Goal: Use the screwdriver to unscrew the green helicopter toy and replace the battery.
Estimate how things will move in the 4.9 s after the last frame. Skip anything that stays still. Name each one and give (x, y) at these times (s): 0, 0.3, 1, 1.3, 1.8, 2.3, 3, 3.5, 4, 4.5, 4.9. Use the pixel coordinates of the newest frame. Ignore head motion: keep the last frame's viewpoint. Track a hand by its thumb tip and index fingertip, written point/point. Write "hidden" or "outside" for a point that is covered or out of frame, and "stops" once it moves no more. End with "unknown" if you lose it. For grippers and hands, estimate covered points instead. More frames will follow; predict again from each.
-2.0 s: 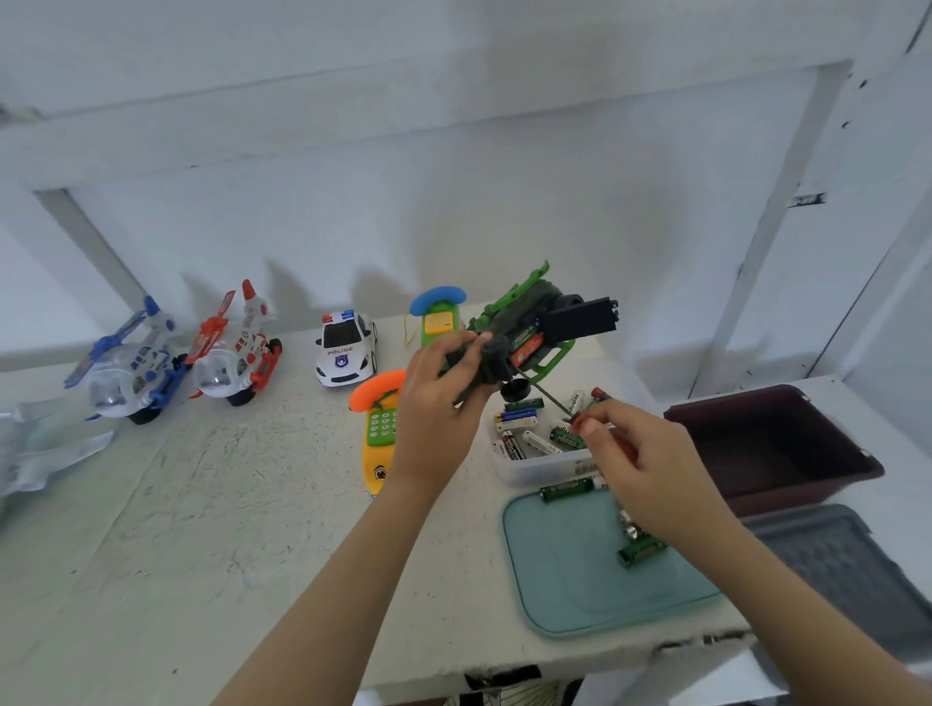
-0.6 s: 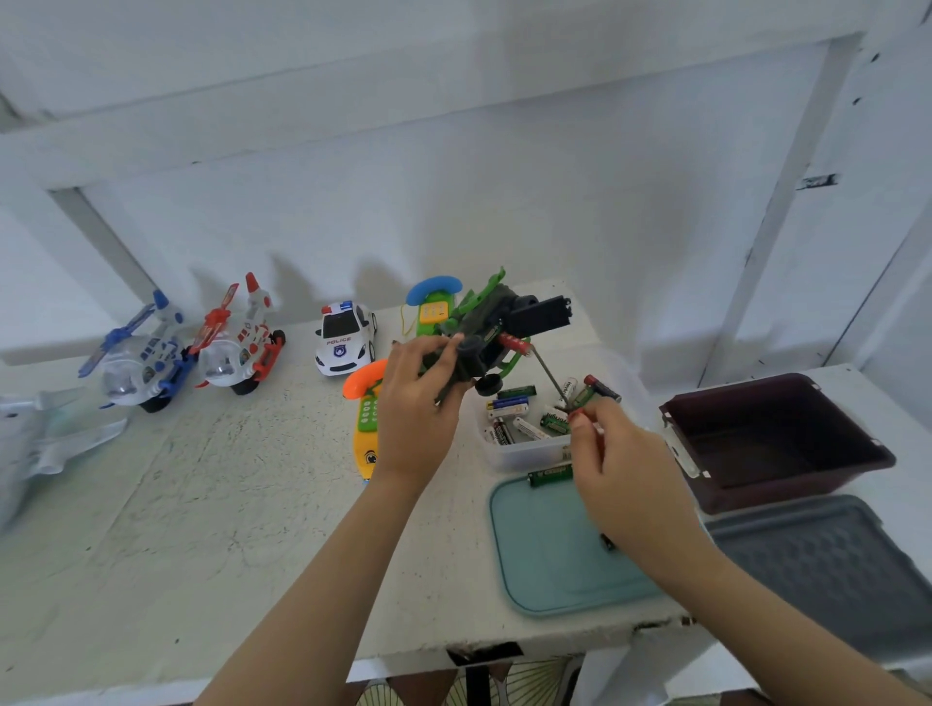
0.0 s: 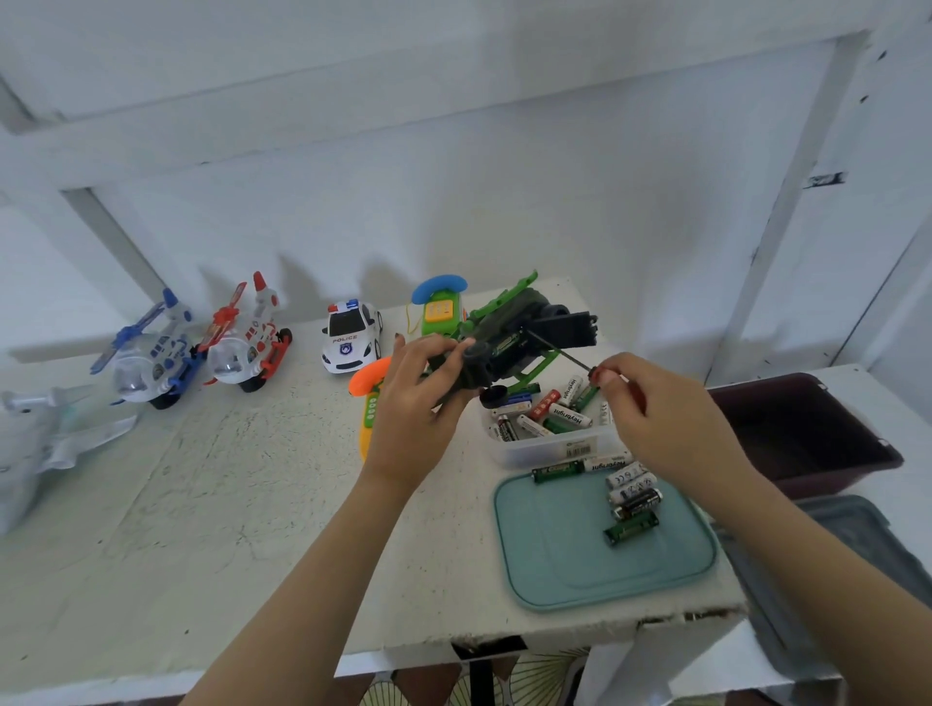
green toy helicopter: (502, 335) (505, 338) (516, 332) (505, 325) (494, 326) (506, 333) (501, 331) (501, 331) (484, 323) stops
red-handled screwdriver: (597, 373) (596, 376) (580, 395) (549, 405) (556, 398) (567, 384) (548, 376) (540, 367) (562, 369) (548, 376) (539, 385)
green battery: (505, 346) (505, 348) (515, 378) (519, 391) stops
left hand: (472, 380)/(467, 346) (472, 383)/(469, 344) (478, 375)/(476, 338) (475, 370)/(471, 331) (467, 370)/(464, 336) (461, 374)/(472, 346) (459, 371)/(466, 343) (464, 378)/(463, 343) (453, 367)/(448, 340) stops
right hand: (603, 371)/(591, 385) (601, 373)/(584, 385) (581, 388)/(566, 403) (544, 405)/(544, 414) (561, 400)/(555, 426) (562, 373)/(607, 407) (534, 354)/(569, 391) (532, 358)/(559, 395) (561, 361)/(605, 401) (546, 372)/(580, 414) (539, 385)/(563, 425)

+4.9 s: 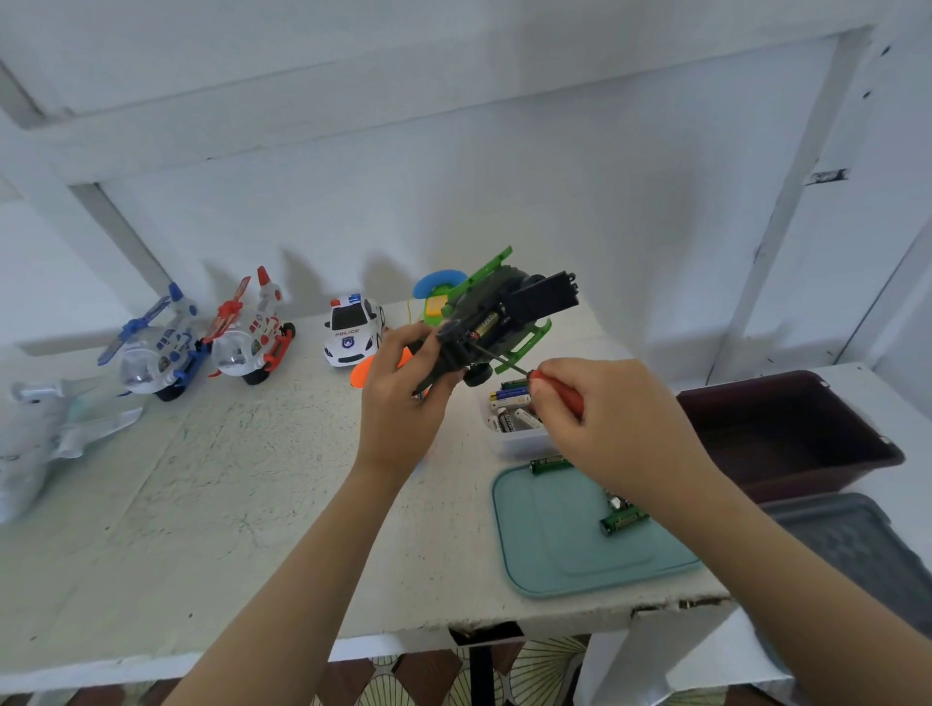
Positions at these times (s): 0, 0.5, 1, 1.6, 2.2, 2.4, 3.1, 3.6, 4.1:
green toy helicopter: (488, 316) (489, 308) (478, 309) (497, 319) (494, 318) (482, 315) (429, 389) (423, 500) (419, 486)
red-handled screwdriver: (536, 376) (539, 380) (549, 383) (560, 365) (558, 362) (559, 364) (503, 505) (519, 512) (519, 512)
black and gold battery: (485, 323) (486, 315) (480, 320) (523, 350) (508, 370) (504, 414) stops
green battery: (550, 466) (550, 466) (550, 466) (550, 466) (550, 466) (550, 466) (546, 465) (544, 465) (530, 469)
left hand: (451, 359)/(444, 328) (445, 361)/(439, 323) (450, 352)/(444, 323) (451, 357)/(462, 333) (448, 353)/(459, 332) (440, 350)/(447, 327) (368, 433)/(376, 386) (361, 546)/(378, 499) (370, 536)/(379, 495)
right hand: (535, 375)/(558, 414) (543, 381)/(541, 405) (553, 382)/(541, 404) (554, 352)/(563, 381) (553, 349)/(564, 394) (555, 357)/(560, 394) (511, 510)/(533, 515) (568, 472)/(558, 463) (552, 474)/(560, 469)

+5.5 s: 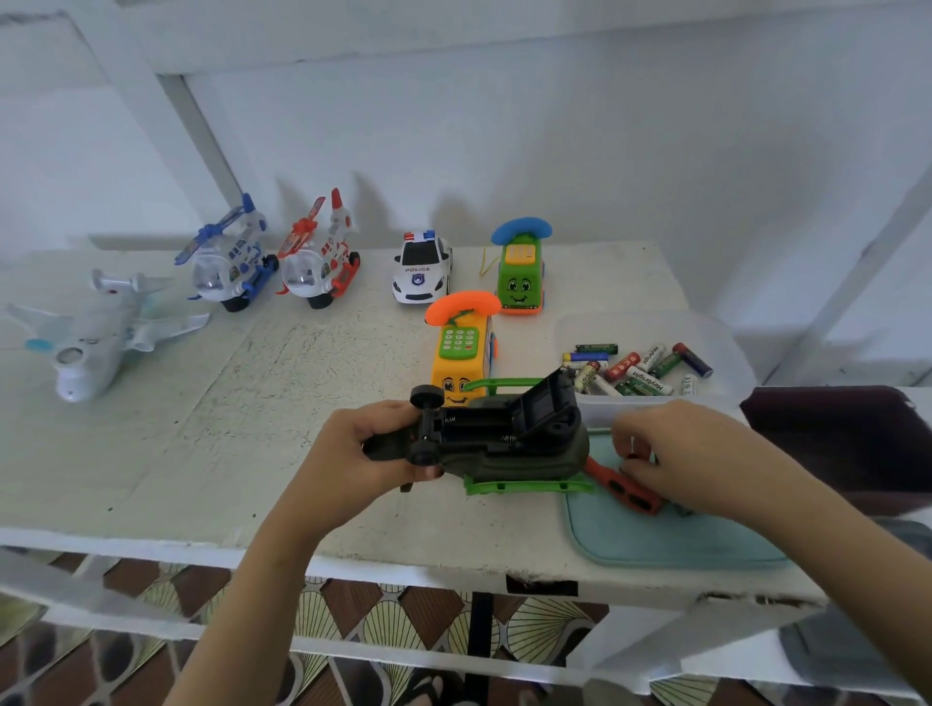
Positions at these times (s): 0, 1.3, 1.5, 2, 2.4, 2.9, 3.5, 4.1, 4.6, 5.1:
green toy helicopter: (498, 441) (479, 457) (477, 457) (471, 459) (474, 453) (481, 455) (499, 457) (503, 462) (499, 462) (490, 465)
green battery: hidden (474, 415) (465, 425) hidden hidden hidden (486, 442) (490, 448) (484, 450) hidden
green battery: (698, 504) (698, 504) (698, 504) (698, 504) (698, 504) (698, 504) (698, 504) (633, 443) (541, 409) (493, 429)
left hand: (438, 474)/(452, 431) (425, 471)/(443, 429) (427, 469)/(443, 426) (431, 463)/(454, 418) (432, 462)/(454, 420) (436, 465)/(459, 426) (438, 462)/(470, 427) (455, 475)/(475, 429) (436, 470)/(466, 432) (432, 473)/(458, 431)
right hand: (620, 448)/(611, 445) (458, 425)/(461, 405) (457, 427)/(462, 414) (476, 430)/(463, 437) (516, 452)/(472, 429) (516, 450)/(486, 444) (668, 436)/(631, 439) (635, 447)/(623, 436) (537, 420)/(526, 398) (479, 437)/(475, 412)

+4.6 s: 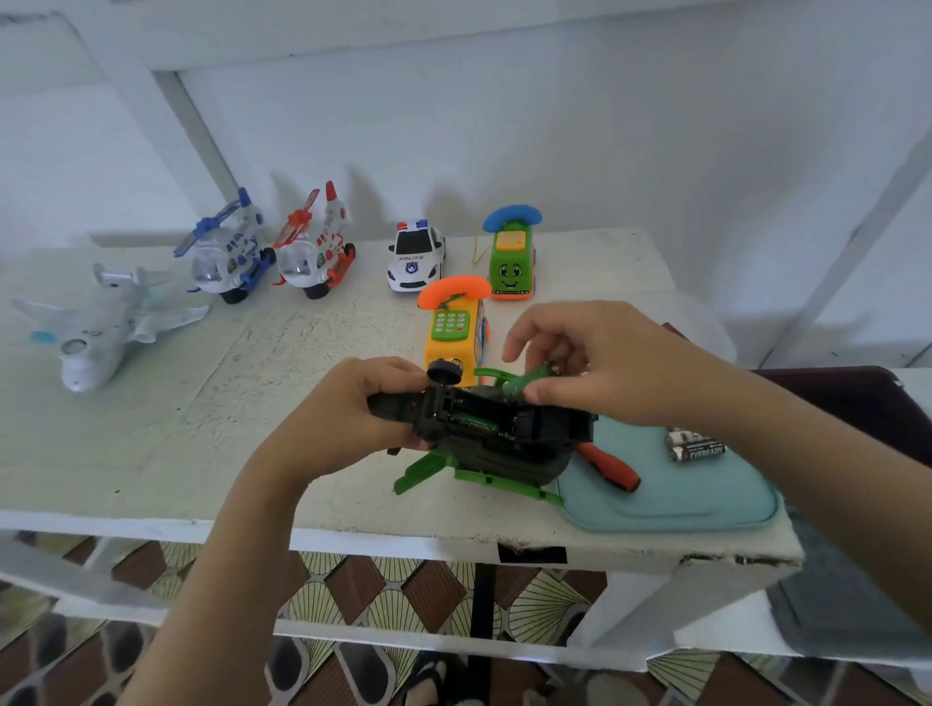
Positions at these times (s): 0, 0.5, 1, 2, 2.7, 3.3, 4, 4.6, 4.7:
green toy helicopter: (488, 434) (479, 436) (472, 438) (484, 423) (485, 421) (481, 429) (475, 422) stops
green battery: (527, 383) (479, 403) (465, 416) (471, 417) (475, 414) (475, 418) (467, 410) stops
black Eveready battery: hidden hidden hidden (695, 443) (616, 419) (494, 401) (475, 396) (464, 381) (459, 370)
left hand: (427, 442)/(455, 405) (423, 446)/(448, 405) (424, 442)/(449, 401) (420, 440)/(449, 398) (433, 442)/(452, 393) (424, 442)/(450, 397) (421, 436)/(443, 393) stops
right hand: (521, 390)/(509, 369) (467, 407)/(462, 383) (467, 402)/(440, 407) (684, 440)/(658, 443) (612, 413)/(620, 416) (474, 400)/(477, 381) (488, 388)/(460, 380) (458, 388)/(434, 372) (452, 373)/(434, 364)

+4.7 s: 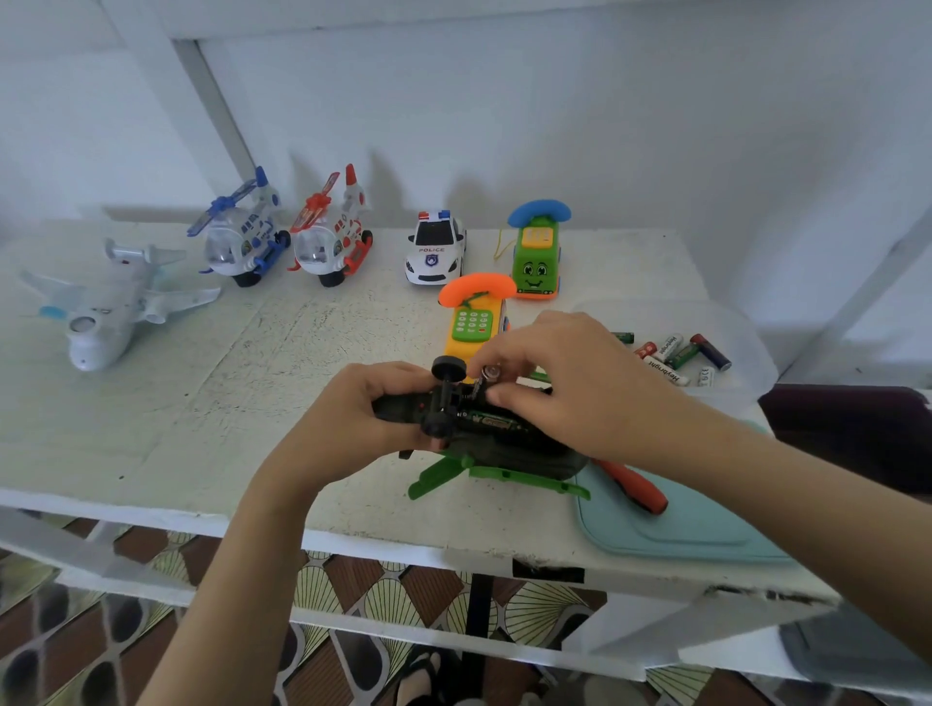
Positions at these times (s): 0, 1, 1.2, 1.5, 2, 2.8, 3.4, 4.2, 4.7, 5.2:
green toy helicopter: (495, 437) (490, 437) (490, 435) (491, 432) (475, 427) (489, 431) (491, 425) (476, 432) (504, 437) (506, 440)
red-handled screwdriver: (612, 469) (612, 469) (612, 469) (612, 469) (612, 469) (612, 469) (612, 469) (609, 467) (609, 467) (632, 415)
black Eveready battery: (486, 378) (495, 403) (496, 401) (491, 397) (482, 400) (500, 405) (489, 401) hidden hidden hidden
left hand: (439, 448)/(462, 404) (439, 447)/(466, 403) (437, 445)/(461, 398) (437, 442)/(459, 400) (439, 447)/(458, 404) (444, 450)/(466, 404) (447, 451)/(459, 402) (451, 461)/(465, 407) (441, 462)/(468, 412) (444, 467)/(466, 418)
right hand: (479, 382)/(460, 370) (494, 413)/(510, 407) (523, 412)/(517, 412) (524, 402)/(515, 412) (513, 418)/(500, 401) (534, 437)/(537, 420) (555, 411)/(572, 311) (498, 459)/(471, 408) (607, 470)/(641, 461) (637, 402)/(652, 386)

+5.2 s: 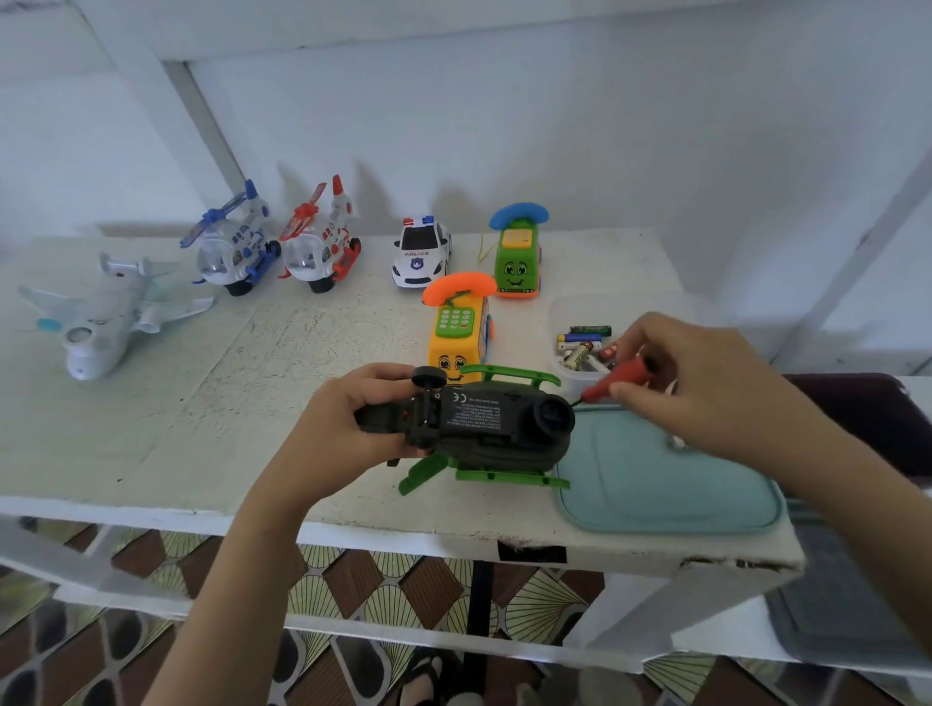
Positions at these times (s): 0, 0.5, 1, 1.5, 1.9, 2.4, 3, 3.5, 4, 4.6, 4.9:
red-handled screwdriver: (594, 392) (526, 322) (493, 323) (485, 320) (470, 323) (462, 311) (460, 313) (446, 317) (450, 312) (467, 303) (459, 306)
right hand: (606, 384)/(619, 369) (546, 288)/(549, 266) (540, 274)/(534, 255) (532, 273)/(524, 255) (514, 281)/(506, 259) (500, 262)/(466, 187) (495, 263)/(472, 148) (462, 272)/(432, 167) (458, 259)/(438, 157) (510, 202)/(472, 163) (468, 241)/(441, 175)

